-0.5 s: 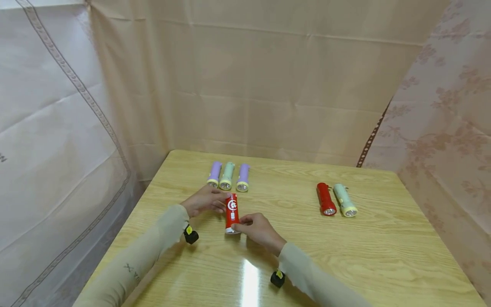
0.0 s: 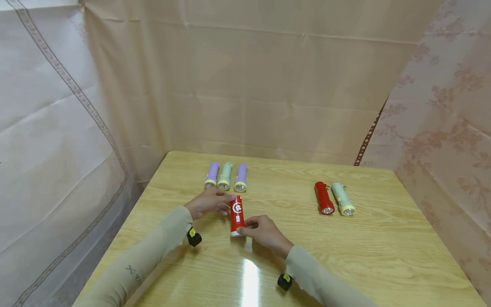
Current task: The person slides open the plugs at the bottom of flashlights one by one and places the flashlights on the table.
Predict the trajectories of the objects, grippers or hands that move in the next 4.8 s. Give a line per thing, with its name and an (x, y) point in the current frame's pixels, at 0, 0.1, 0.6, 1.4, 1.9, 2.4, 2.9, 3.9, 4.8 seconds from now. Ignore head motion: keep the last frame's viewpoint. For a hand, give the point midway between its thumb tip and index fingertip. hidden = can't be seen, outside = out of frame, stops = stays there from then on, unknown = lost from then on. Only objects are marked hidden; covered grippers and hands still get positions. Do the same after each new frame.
red flashlight with white logo: (237, 216) (238, 216) (243, 217) (247, 218) (248, 218) (251, 221) (251, 225) stops
left hand: (236, 199) (236, 199) (241, 201) (246, 200) (248, 201) (250, 207) (250, 214) stops
right hand: (240, 229) (241, 229) (246, 230) (249, 230) (250, 229) (251, 230) (252, 233) stops

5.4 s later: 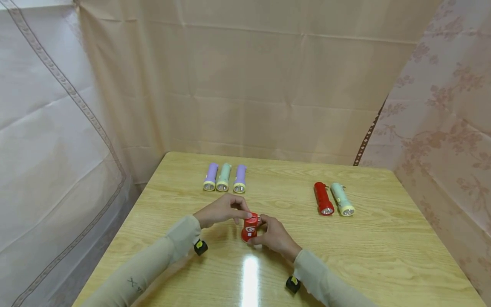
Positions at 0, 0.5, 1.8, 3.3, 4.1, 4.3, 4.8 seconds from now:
left hand: (251, 216) (251, 216) (249, 218) (245, 204) (243, 204) (244, 203) (246, 201)

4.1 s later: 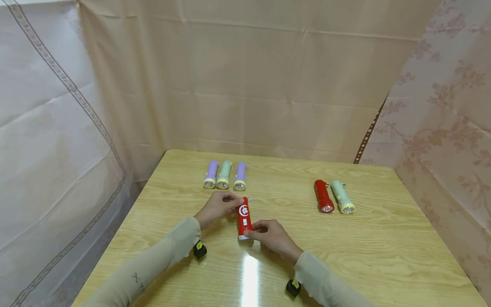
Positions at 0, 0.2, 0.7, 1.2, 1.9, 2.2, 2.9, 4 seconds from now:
red flashlight with white logo: (244, 218) (245, 218) (247, 217) (253, 213) (263, 209) (267, 207) (275, 205) (284, 200)
left hand: (243, 201) (244, 201) (246, 199) (253, 196) (264, 193) (268, 192) (275, 191) (284, 186)
right hand: (247, 231) (248, 231) (249, 230) (256, 226) (266, 222) (268, 220) (278, 217) (287, 211)

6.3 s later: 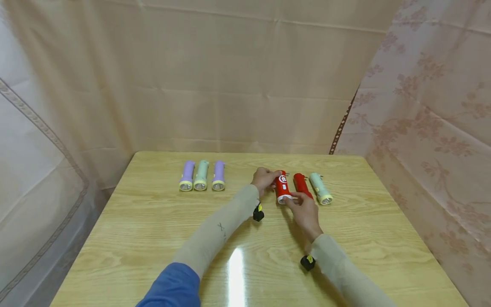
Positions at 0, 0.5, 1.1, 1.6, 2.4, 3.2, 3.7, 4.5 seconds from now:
left hand: (281, 175) (283, 174) (282, 175) (282, 176) (281, 177) (275, 179) (274, 187) (250, 210)
right hand: (288, 196) (289, 194) (289, 195) (289, 194) (288, 195) (287, 196) (282, 199) (268, 213)

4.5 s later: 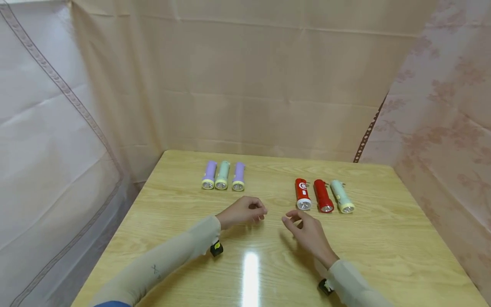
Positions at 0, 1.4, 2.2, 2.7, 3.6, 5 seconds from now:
left hand: (267, 211) (247, 205) (233, 179) (236, 171) (237, 166) (237, 171)
right hand: (285, 216) (278, 220) (264, 211) (257, 204) (252, 196) (247, 187)

